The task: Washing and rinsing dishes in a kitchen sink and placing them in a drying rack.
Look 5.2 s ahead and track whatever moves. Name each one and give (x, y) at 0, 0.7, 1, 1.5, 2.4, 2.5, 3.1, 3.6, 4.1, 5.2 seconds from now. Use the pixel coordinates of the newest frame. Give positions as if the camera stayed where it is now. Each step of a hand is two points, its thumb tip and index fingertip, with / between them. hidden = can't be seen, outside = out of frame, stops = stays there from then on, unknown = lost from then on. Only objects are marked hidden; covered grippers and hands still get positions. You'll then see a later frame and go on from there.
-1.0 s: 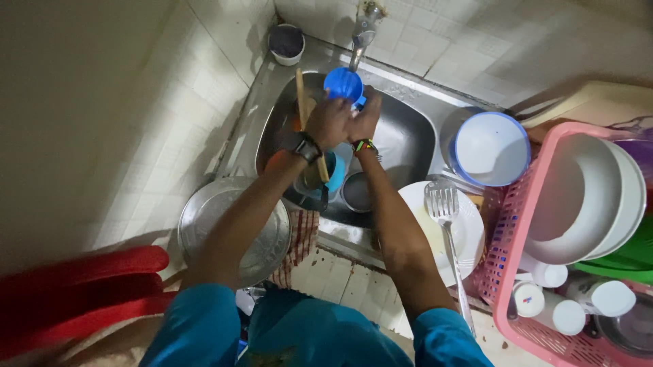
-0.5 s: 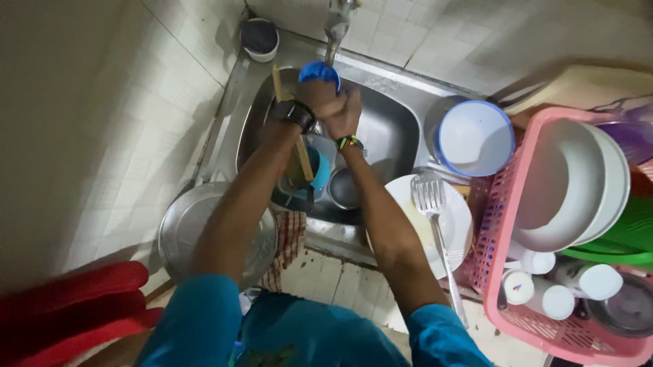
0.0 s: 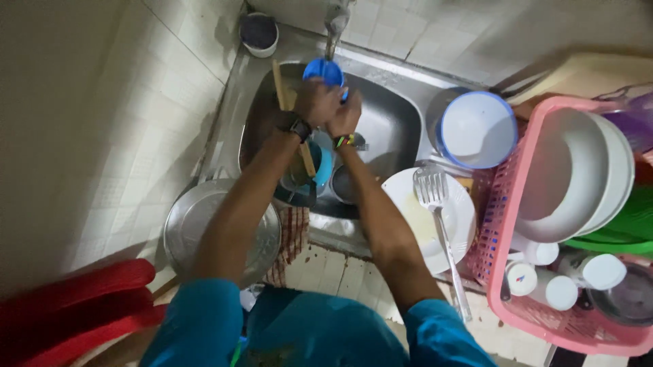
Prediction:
blue plastic mug: (324, 77) (333, 96) (341, 96) (319, 85) (326, 83) (330, 87) (336, 90) (333, 87) (322, 58) (362, 95)
left hand: (340, 106)/(329, 109) (330, 76)/(334, 75) (335, 74)/(333, 61) (307, 68)/(311, 82) (331, 97)/(328, 81) (307, 70)/(325, 79) (328, 66)/(324, 73) (318, 69)/(322, 61) (323, 92)/(311, 75) (351, 129)/(350, 112)
right hand: (338, 93)/(342, 99) (340, 102)/(365, 91) (335, 103)/(366, 87) (314, 73)/(337, 56) (321, 62)/(332, 57) (328, 68)/(344, 58) (332, 94)/(349, 72) (342, 73)/(344, 80) (318, 67)/(346, 44) (356, 116)/(386, 75)

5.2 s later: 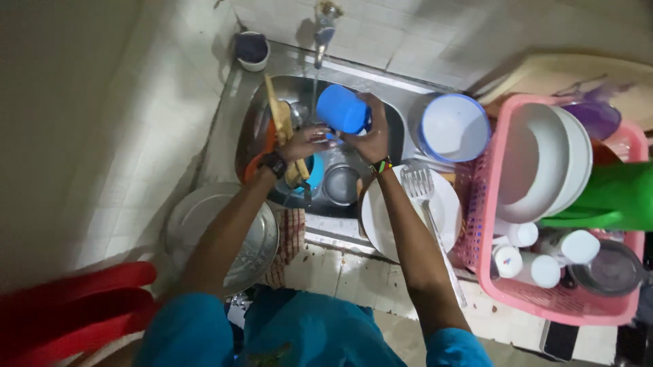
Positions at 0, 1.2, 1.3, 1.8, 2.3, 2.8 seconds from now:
blue plastic mug: (343, 110) (577, 285) (568, 281) (559, 277) stops
left hand: (334, 142)/(333, 127) (324, 186)/(328, 174) (314, 182)/(316, 175) (310, 184)/(320, 155) (348, 186)/(349, 171) (353, 181)/(352, 173)
right hand: (338, 129)/(364, 91) (569, 283)/(618, 287) (566, 279)/(610, 288) (564, 280)/(610, 300) (572, 286)/(609, 301) (574, 285)/(604, 300)

